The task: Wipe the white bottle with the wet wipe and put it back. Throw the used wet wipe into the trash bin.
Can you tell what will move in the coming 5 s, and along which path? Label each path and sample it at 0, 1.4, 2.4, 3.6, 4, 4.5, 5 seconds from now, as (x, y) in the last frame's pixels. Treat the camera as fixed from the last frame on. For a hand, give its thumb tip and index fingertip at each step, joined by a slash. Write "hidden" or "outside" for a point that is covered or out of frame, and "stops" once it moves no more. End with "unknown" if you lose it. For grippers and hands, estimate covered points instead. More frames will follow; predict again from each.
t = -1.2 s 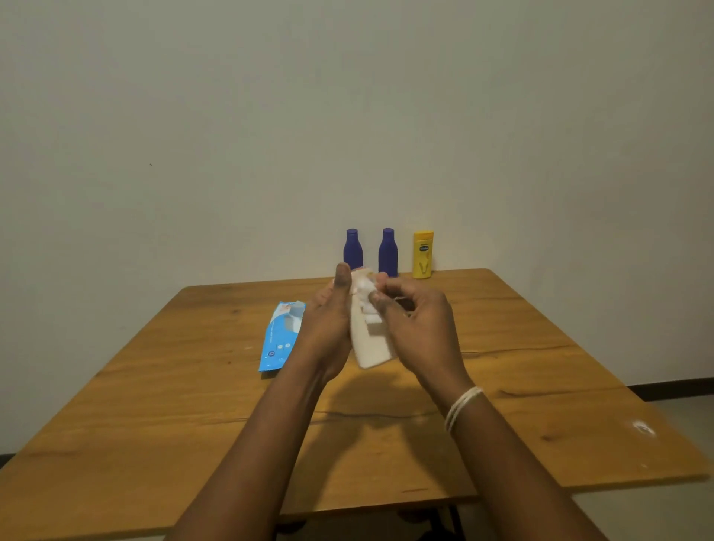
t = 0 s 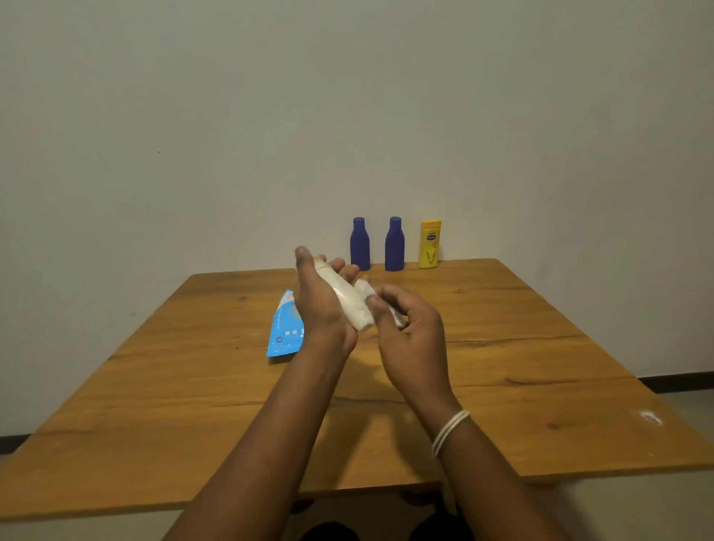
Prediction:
white bottle: (345, 296) (481, 262) (465, 250) stops
white wet wipe: (379, 301) (485, 290) (474, 266) (484, 283) (450, 302) (387, 287) (368, 277)
left hand: (306, 246)/(334, 256) (478, 254)/(473, 250) (467, 276)/(454, 243) (468, 288)/(451, 258) (449, 293)/(441, 282) (373, 278)/(370, 273) (352, 233)/(355, 224)
right hand: (374, 296)/(370, 285) (482, 272)/(479, 266) (470, 255)/(466, 250) (476, 267)/(490, 261) (456, 287)/(450, 279) (383, 266)/(378, 266) (362, 223)/(355, 224)

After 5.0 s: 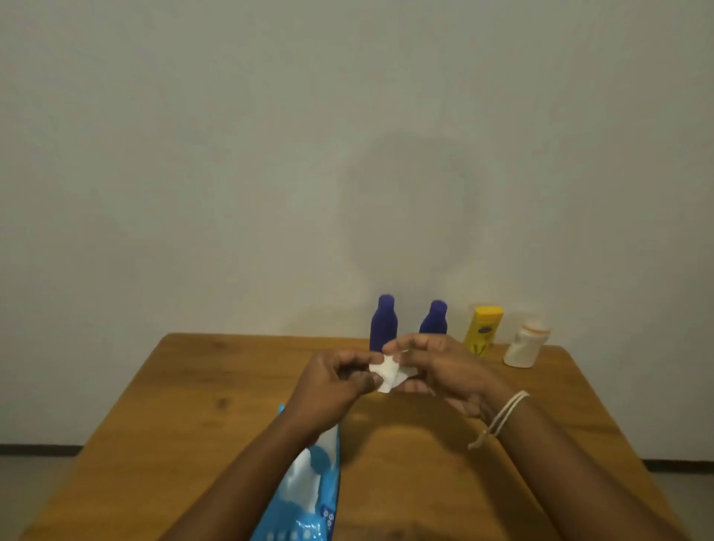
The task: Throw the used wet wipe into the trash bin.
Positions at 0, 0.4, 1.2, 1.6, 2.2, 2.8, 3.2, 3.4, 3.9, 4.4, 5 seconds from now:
white wet wipe: (390, 373) (390, 366) (496, 370) (582, 407) (685, 517) (623, 523) (623, 523) (623, 523) hidden hidden hidden
blue wet wipe pack: (308, 482) (308, 482) (308, 482) (308, 482) (308, 482) (308, 482) (308, 482) (308, 482) (308, 482) (303, 444) (311, 380)
left hand: (379, 378)/(384, 359) (364, 332)/(371, 330) (509, 336)/(497, 311) (615, 361)/(595, 358) outside/(701, 452) outside/(656, 453) outside/(681, 465) (667, 453)/(664, 433) (284, 420)/(275, 423) (285, 428)/(279, 427) (282, 375)/(277, 380)
right hand: (394, 355)/(384, 352) (408, 365)/(393, 331) (539, 329)/(528, 331) (684, 364)/(666, 362) outside (713, 498)/outside outside (705, 438)/(705, 429) (358, 435)/(360, 439) (323, 414)/(328, 412) (337, 362)/(335, 361)

